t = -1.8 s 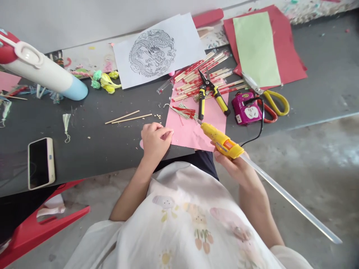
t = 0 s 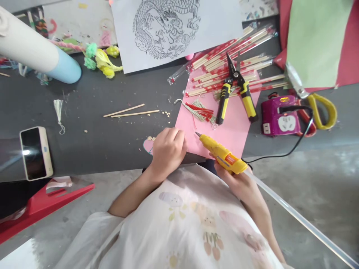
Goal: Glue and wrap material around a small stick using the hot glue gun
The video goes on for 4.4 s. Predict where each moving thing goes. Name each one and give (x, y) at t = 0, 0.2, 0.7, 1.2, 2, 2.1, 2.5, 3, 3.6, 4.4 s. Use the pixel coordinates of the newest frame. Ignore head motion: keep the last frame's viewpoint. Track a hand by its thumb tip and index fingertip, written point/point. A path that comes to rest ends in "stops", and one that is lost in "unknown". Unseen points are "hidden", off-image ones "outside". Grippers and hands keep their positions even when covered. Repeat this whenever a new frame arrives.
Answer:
left hand: (182, 138)/(183, 141) (179, 145)/(182, 147) (174, 143)/(178, 142) (176, 133)/(178, 133) (172, 134)/(172, 133) (172, 134)/(173, 133) (174, 134)/(176, 134) (174, 132)/(175, 133) (176, 133)/(177, 134) (178, 133)/(178, 133)

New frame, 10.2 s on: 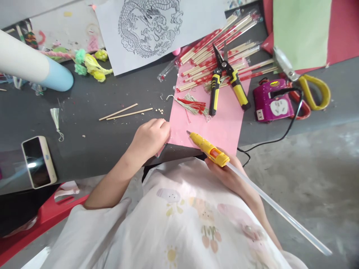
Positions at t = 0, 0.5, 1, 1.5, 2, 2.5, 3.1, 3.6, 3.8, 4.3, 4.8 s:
yellow hot glue gun: (213, 152) (213, 152) (213, 152) (209, 150) stops
left hand: (165, 130)/(166, 131) (166, 130)/(167, 133) (168, 129)/(171, 131) (169, 129)/(171, 128) (168, 128)/(171, 128) (167, 129)/(170, 127) (166, 128)/(170, 125) (167, 128)/(169, 128) stops
right hand: (208, 161)/(204, 152) (209, 161)/(206, 154) (209, 161)/(206, 154) (205, 159)/(201, 152) (202, 159)/(198, 153) (202, 159)/(199, 151) (201, 159)/(197, 151) (201, 160)/(197, 151) (202, 160)/(198, 151) (202, 161)/(199, 152) (203, 161)/(200, 153)

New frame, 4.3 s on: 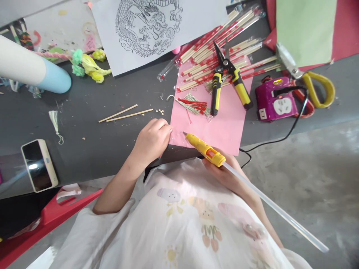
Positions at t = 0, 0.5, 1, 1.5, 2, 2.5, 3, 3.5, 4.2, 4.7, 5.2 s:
yellow hot glue gun: (209, 152) (209, 152) (209, 152) (209, 151) (204, 146) (201, 144) stops
right hand: (205, 161)/(201, 153) (205, 162)/(202, 154) (205, 162)/(201, 154) (205, 160)/(200, 152) (199, 156)/(194, 156) (196, 153)/(194, 158) (194, 153)/(199, 162) (194, 154)/(199, 160) (194, 152)/(200, 159) stops

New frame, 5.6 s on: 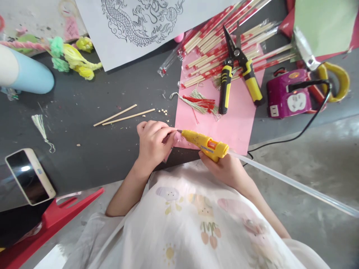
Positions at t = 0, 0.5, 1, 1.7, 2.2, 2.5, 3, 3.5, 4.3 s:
yellow hot glue gun: (208, 145) (209, 145) (208, 145) (209, 145) (217, 145) (226, 143) (253, 121) (261, 84) (254, 86)
right hand: (202, 154)/(208, 159) (202, 153)/(208, 158) (203, 153)/(210, 159) (202, 154)/(209, 159) (209, 154)/(216, 162) (215, 151)/(218, 151) (245, 140)/(257, 124) (269, 98)/(279, 88) (178, 114)/(179, 115)

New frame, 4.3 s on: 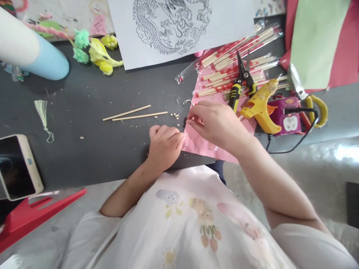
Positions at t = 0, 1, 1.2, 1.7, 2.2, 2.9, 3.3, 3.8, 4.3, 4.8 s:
right hand: (192, 119)/(192, 120) (197, 137)/(195, 139) (196, 140)/(195, 142) (201, 139)/(195, 142) (200, 139)/(194, 142) (197, 139)/(192, 141) (194, 139)/(192, 141) (199, 139)/(194, 143) (198, 138)/(195, 141) (191, 135)/(189, 137)

